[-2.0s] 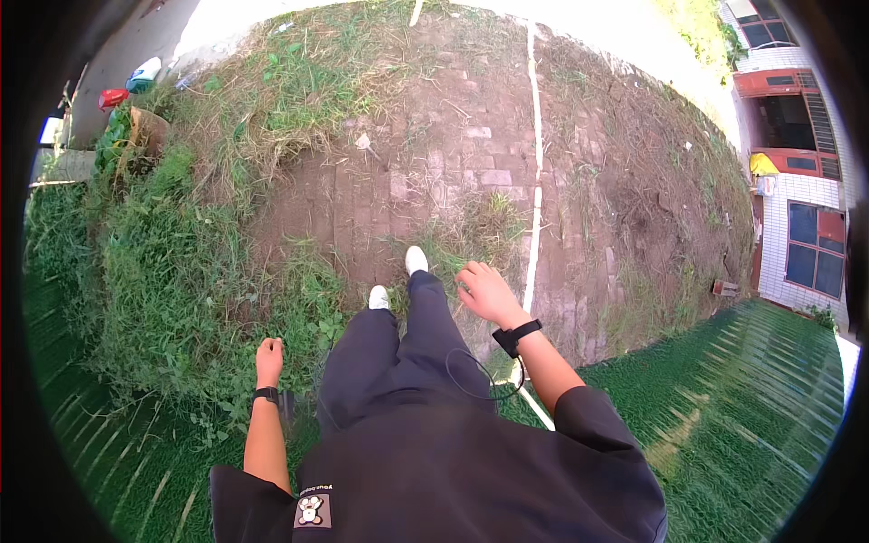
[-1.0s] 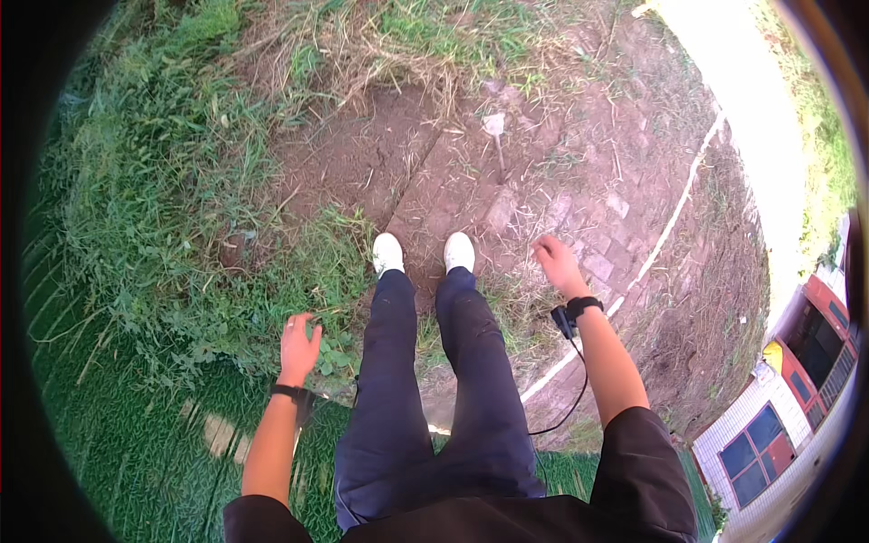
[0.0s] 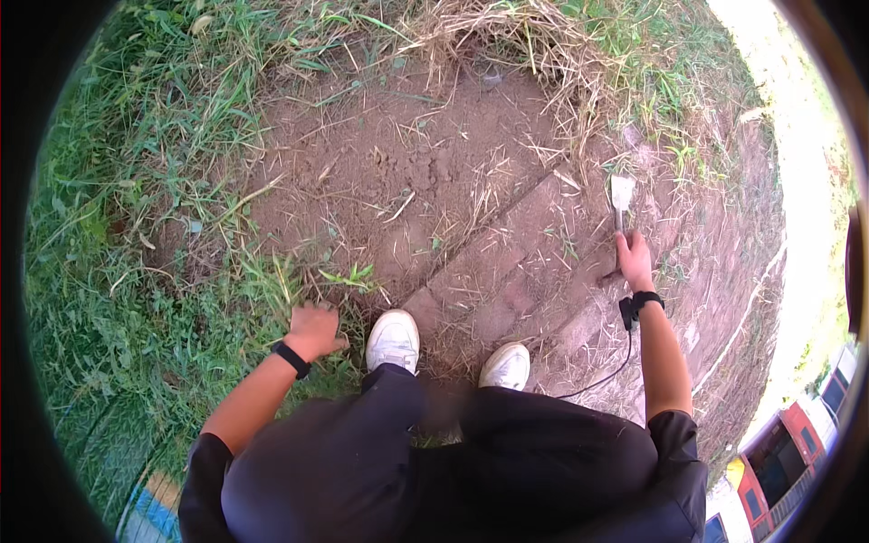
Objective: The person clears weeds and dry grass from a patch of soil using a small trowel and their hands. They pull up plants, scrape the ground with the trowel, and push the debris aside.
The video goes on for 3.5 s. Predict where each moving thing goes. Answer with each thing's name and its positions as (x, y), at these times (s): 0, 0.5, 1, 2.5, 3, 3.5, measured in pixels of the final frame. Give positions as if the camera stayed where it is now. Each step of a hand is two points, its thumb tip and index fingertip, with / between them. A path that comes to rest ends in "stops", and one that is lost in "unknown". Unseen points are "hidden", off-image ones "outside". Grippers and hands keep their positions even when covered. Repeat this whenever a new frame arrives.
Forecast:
small metal trowel: (619, 220) (591, 219) (451, 263) (607, 299) (633, 352) (639, 345)
small green weed sprig: (353, 278) (401, 243) (344, 223) (590, 311) stops
left hand: (341, 343)/(326, 316) (393, 287)/(403, 269) (359, 235)/(367, 235) (380, 252)/(374, 235) (270, 274)/(254, 257) (305, 382)/(307, 355)
right hand: (613, 238)/(625, 235) (586, 258)/(596, 242) (489, 288)/(480, 264) (554, 264)/(558, 252) (519, 260)/(533, 240) (584, 307)/(596, 295)

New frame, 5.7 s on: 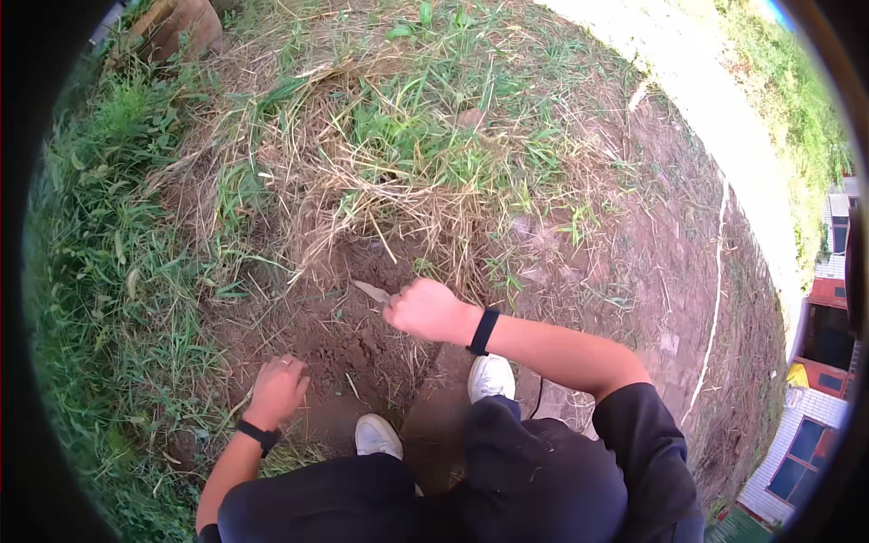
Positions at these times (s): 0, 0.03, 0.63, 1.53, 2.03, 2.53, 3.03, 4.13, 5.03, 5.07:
small metal trowel: (386, 299) (386, 295) (332, 326) (296, 377) (284, 361) stops
bundle of dry grass and long stalks: (373, 183) (373, 183) (373, 183) (326, 184) (361, 222) (408, 244) (541, 237) (616, 252) (629, 318) (629, 318)
left hand: (303, 381)/(302, 371) (299, 379)/(296, 367) (348, 345)/(342, 320) (298, 387)/(294, 380) (298, 327)/(278, 308) (359, 294)/(333, 241) (473, 301)/(474, 278) (392, 315)/(391, 276) (360, 331)/(351, 296) (358, 335)/(348, 299)
right hand: (403, 318)/(404, 310) (404, 316)/(405, 308) (366, 346)/(342, 313) (355, 191)/(344, 168) (445, 289)/(438, 278) (517, 326)/(508, 314) (666, 281)/(647, 253) (682, 293)/(682, 295) (393, 222)/(395, 190) (395, 220)/(396, 186)

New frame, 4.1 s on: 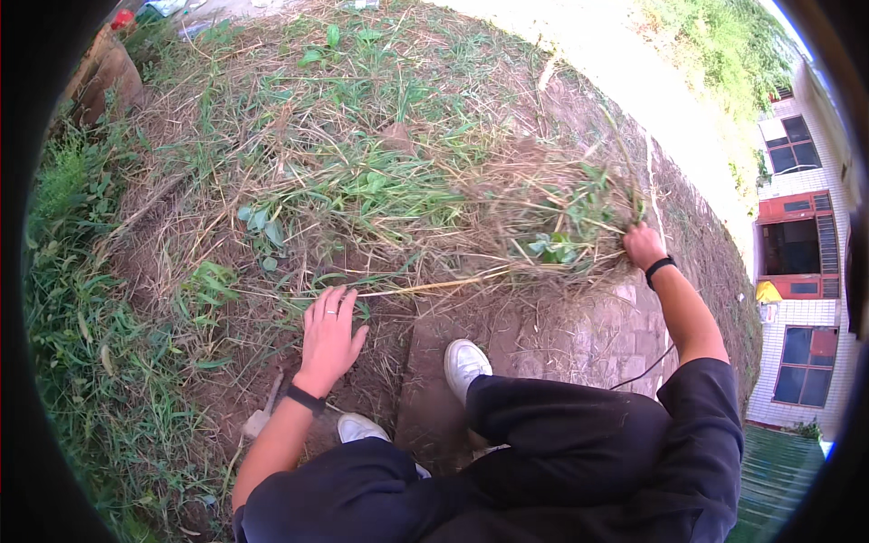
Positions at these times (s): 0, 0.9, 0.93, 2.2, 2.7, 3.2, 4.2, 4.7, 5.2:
bundle of dry grass and long stalks: (557, 224) (576, 280) stops
handful of dry straw: (468, 204) (468, 204) (468, 204) (440, 227) (467, 210) (494, 206) (567, 244) (552, 253) (560, 241)
left hand: (359, 331)/(350, 294) (332, 356)/(316, 324) (331, 360)/(314, 328) (317, 364)/(300, 340) (323, 364)/(308, 340) (324, 358)/(311, 335) (305, 344)/(286, 308) (334, 347)/(325, 308) (299, 350)/(298, 332)
right hand: (630, 246)/(631, 249) (339, 243)/(336, 212) (341, 241)/(335, 208) (414, 271)/(419, 248) (450, 236)/(450, 222) (481, 226)/(489, 215) (592, 237)/(597, 219) (472, 313)/(457, 299) (560, 291)/(562, 290)

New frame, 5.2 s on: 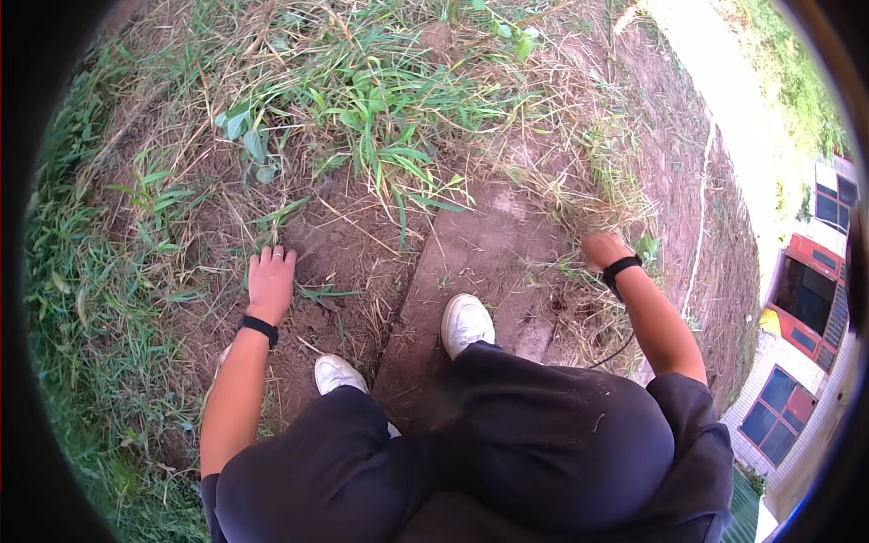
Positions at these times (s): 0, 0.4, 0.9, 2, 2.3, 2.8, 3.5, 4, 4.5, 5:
small metal trowel: (225, 356) (225, 356) (225, 364) (306, 313) (327, 268) (213, 214) (245, 219) (248, 217) (367, 107) (311, 52)
handful of dry straw: (597, 204) (554, 192) (554, 192) (554, 192) (554, 192) hidden hidden hidden hidden hidden
tuft of green and dry grass: (272, 224) (177, 250) (229, 292) (226, 243) (219, 284) (215, 337) (220, 435) hidden hidden hidden
left hand: (278, 281)/(279, 260) (154, 282)/(145, 270) (282, 323)/(267, 310) (241, 237)/(238, 228) (249, 276)/(247, 278) (228, 345)/(222, 354) (241, 459)/(240, 467) outside (217, 416)/(219, 421) (253, 327)/(247, 322)
right hand: (583, 257)/(585, 255) (421, 260)/(418, 253) (418, 299)/(409, 292) (359, 317)/(365, 305) (381, 273)/(385, 258) (267, 211)/(281, 193) (300, 215)/(313, 203) (307, 213)/(321, 203) (408, 123)/(432, 120) (342, 56)/(357, 54)

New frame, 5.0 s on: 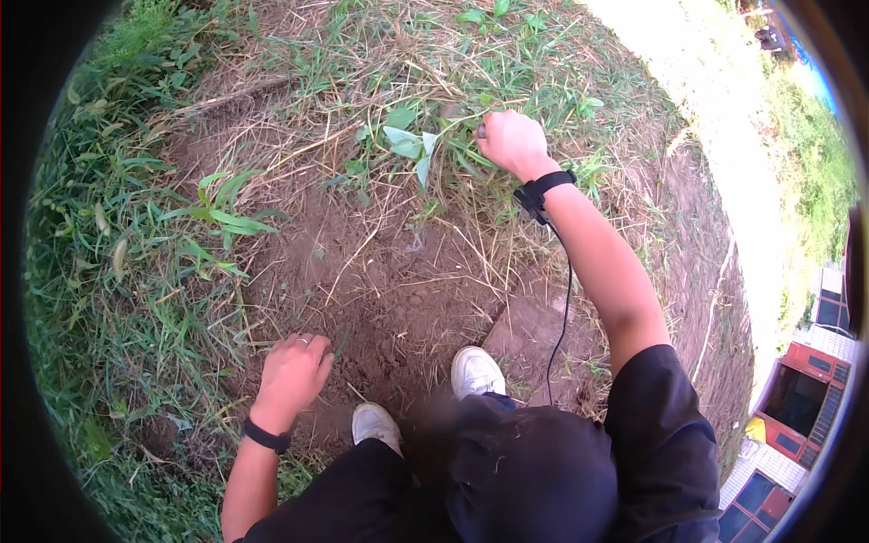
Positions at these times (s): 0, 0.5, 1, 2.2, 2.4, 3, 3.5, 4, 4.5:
small metal trowel: (478, 132) (595, 221) (582, 226) (376, 199) (382, 200) (432, 201) (423, 213) (440, 214) (463, 239)
leafy green weed stalk: hidden (575, 121) (575, 121) (568, 135) (606, 158) (697, 298) (699, 348) stops
forked yellowish stalk: hidden hidden hidden (537, 154) (537, 154) (537, 154) (515, 159) (639, 247) hidden
left hand: (327, 358)/(322, 351) (317, 304)/(309, 299) (318, 295)/(314, 285) (361, 206)/(365, 197) (373, 205)/(377, 199) (420, 212)/(430, 203) (419, 223)/(425, 215) (435, 220)/(440, 213) (464, 250)/(468, 248)
right hand: (485, 139)/(495, 142) (610, 270)/(603, 271) (581, 258)/(580, 263) (525, 172)/(523, 165) (569, 188)/(569, 182) (689, 371)/(689, 370) (517, 171)/(515, 162) (652, 274)/(656, 276) (636, 277)/(633, 258)

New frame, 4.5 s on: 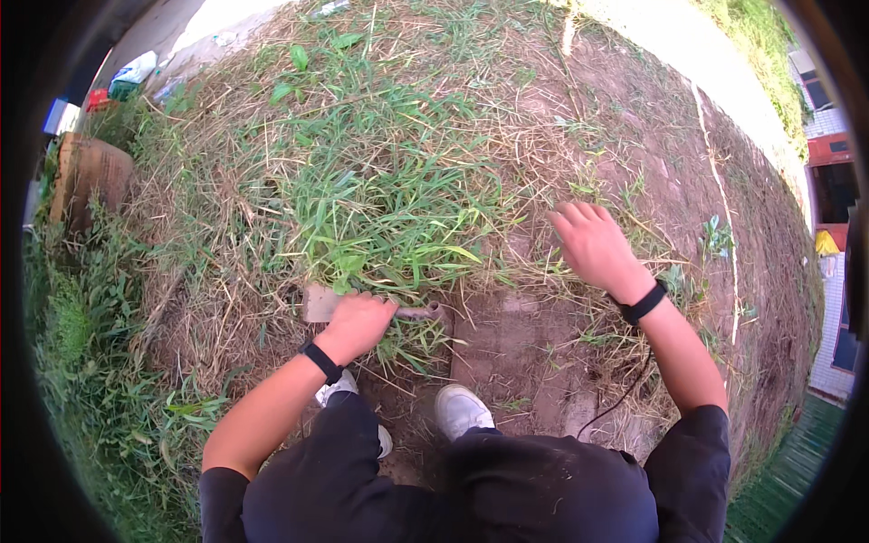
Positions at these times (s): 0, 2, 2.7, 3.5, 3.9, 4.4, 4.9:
small metal trowel: (372, 310) (276, 335) (289, 409) (302, 353) (326, 322) (323, 331) (326, 320)
long dry brown branch: (167, 297) (167, 297) (200, 289) (271, 269) (198, 219) (609, 130) hidden
left hand: (378, 318)/(382, 313) (279, 342)/(273, 331) (293, 417)/(287, 410) (310, 358)/(300, 348) (324, 336)/(318, 330) (324, 343)/(320, 326) (341, 322)/(340, 312)
right hand: (570, 235)/(554, 217) (389, 153)/(368, 134) (263, 231)/(258, 216) (285, 232)/(295, 197) (232, 216)/(247, 193) (671, 171)/(688, 181) (668, 242)/(678, 235)

